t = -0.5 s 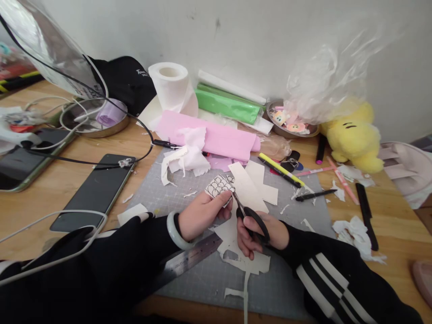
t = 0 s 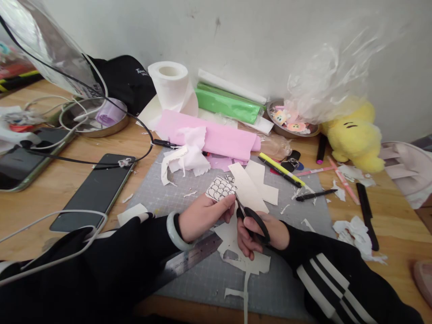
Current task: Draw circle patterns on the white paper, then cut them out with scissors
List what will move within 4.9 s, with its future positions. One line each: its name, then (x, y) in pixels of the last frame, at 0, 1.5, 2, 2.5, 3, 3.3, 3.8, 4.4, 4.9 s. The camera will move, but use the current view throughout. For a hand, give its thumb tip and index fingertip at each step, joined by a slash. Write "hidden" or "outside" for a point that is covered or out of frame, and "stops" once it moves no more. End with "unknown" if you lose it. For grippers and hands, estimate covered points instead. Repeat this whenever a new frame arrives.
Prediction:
left hand: (236, 195)/(230, 218) (237, 194)/(231, 220) (237, 194)/(232, 217) (236, 194)/(232, 218) (232, 187)/(232, 212) (220, 179)/(228, 207) (231, 190)/(224, 218) (238, 193)/(228, 217) (229, 187)/(223, 215)

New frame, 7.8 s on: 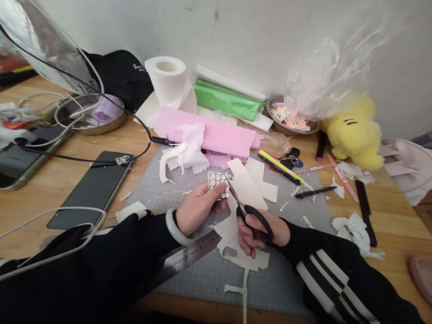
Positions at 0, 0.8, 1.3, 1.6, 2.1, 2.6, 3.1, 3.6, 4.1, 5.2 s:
white paper with black circle pattern: (219, 184) (219, 190) (220, 191) (220, 191) (221, 192) (222, 193) (222, 193) (222, 194) (222, 194) (223, 197)
left hand: (227, 182)/(223, 202) (230, 184)/(226, 209) (233, 185)/(227, 211) (232, 186)/(227, 212) (232, 187)/(228, 210) (232, 188)/(228, 209) (231, 188)/(228, 209) (233, 189)/(228, 208) (233, 190)/(228, 209) (240, 196)/(229, 211)

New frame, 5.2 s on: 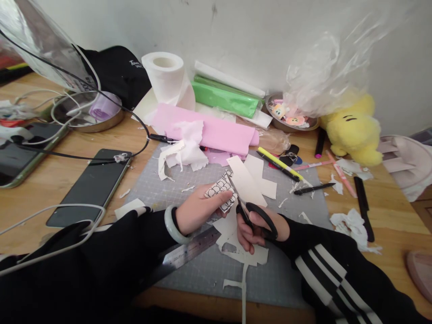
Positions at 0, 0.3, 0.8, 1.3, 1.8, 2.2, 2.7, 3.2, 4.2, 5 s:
white paper with black circle pattern: (221, 193) (221, 193) (217, 187) (217, 187) (216, 185) (217, 183) (220, 189) stops
left hand: (239, 192)/(228, 207) (236, 191)/(226, 207) (230, 184)/(221, 209) (230, 186)/(220, 208) (228, 183)/(219, 207) (226, 182)/(218, 206) (227, 186)/(224, 200) (228, 187)/(223, 202) stops

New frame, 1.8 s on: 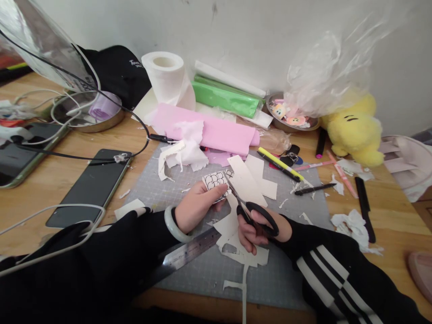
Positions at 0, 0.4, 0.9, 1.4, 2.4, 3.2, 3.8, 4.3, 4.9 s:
white paper with black circle pattern: (217, 185) (217, 184) (220, 190) (220, 190) (217, 188) (218, 188) (221, 190) (222, 190) (224, 192)

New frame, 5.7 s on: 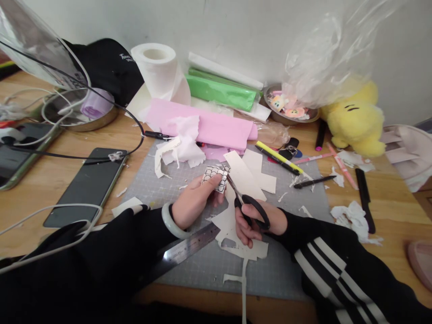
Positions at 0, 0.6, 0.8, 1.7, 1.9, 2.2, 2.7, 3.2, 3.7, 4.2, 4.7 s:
white paper with black circle pattern: (215, 178) (218, 186) (221, 190) (218, 186) (218, 186) (219, 186) (221, 189) stops
left hand: (224, 173)/(223, 198) (230, 184)/(223, 198) (235, 190)/(225, 201) (227, 182)/(225, 199) (228, 182)/(224, 195) (228, 184)/(224, 195) (233, 187)/(227, 197) (232, 188)/(227, 198) (232, 188)/(227, 199) (229, 180)/(229, 202) (232, 183)/(227, 205)

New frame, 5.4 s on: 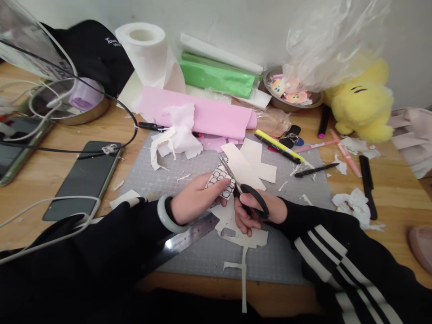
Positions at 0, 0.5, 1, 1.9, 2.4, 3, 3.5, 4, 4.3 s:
white paper with black circle pattern: (221, 183) (219, 180) (218, 181) (212, 168) (217, 175) stops
left hand: (233, 178)/(227, 193) (230, 174)/(224, 198) (226, 168)/(223, 190) (206, 153)/(213, 189) (229, 169)/(221, 196) stops

